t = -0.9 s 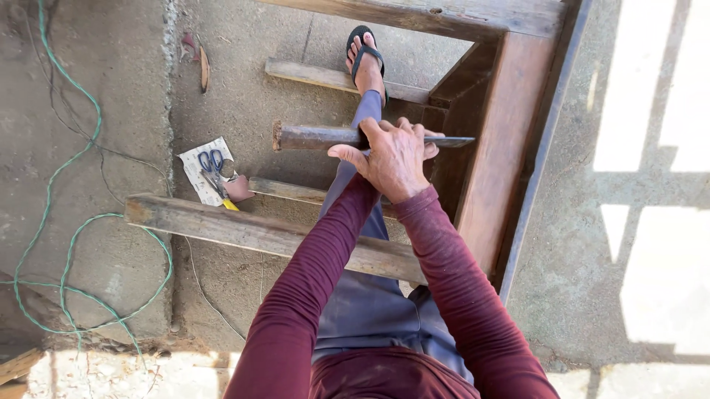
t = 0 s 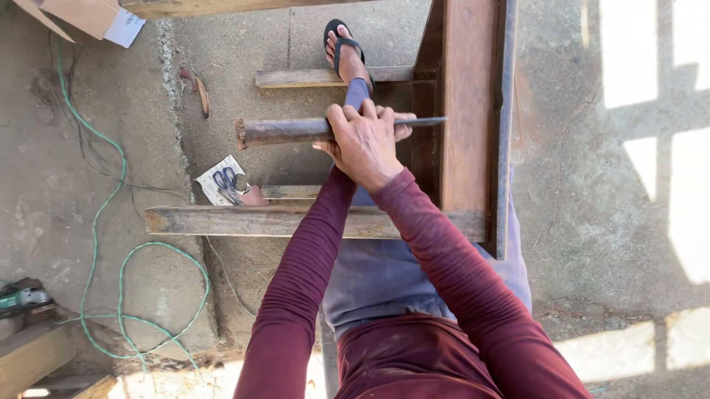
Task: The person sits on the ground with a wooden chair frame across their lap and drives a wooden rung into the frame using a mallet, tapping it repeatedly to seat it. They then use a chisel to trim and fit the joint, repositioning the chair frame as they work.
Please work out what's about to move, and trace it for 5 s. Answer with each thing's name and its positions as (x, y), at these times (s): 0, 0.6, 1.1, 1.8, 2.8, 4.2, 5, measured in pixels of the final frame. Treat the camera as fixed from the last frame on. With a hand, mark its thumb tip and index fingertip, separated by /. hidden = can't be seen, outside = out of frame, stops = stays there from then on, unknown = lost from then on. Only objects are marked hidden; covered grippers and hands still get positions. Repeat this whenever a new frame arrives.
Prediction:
large knife with wooden handle: (327, 130) (347, 223) (359, 305) (358, 125) hidden (365, 187) (373, 126)
left hand: (408, 131)/(409, 112) (354, 175)/(358, 159) (414, 249)/(411, 263) (411, 126)/(413, 120) unknown
right hand: (313, 144)/(337, 121) (362, 236)/(355, 210) (366, 319)/(331, 299) (422, 258)/(427, 248) (434, 247)/(436, 254) (513, 198)/(524, 177) (517, 197)/(518, 184)

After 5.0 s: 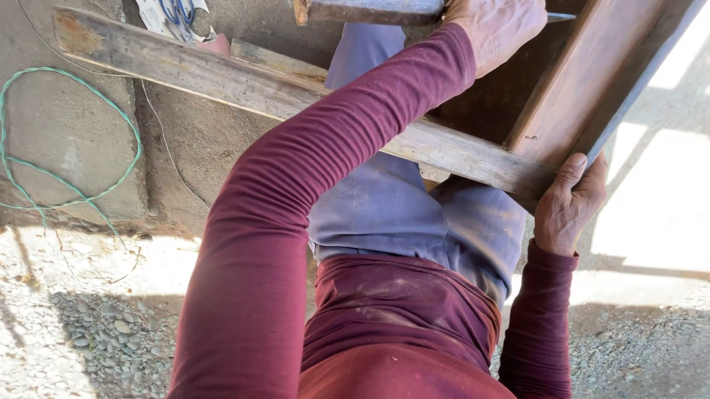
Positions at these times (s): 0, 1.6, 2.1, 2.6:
large knife with wooden handle: (427, 11) (413, 42) (427, 29) (443, 15)
left hand: (507, 12)/(506, 7) (502, 49)/(490, 52) unknown
right hand: (580, 153)/(576, 139) (584, 161)/(586, 145) (589, 162)/(576, 163) (598, 166)/(589, 154)

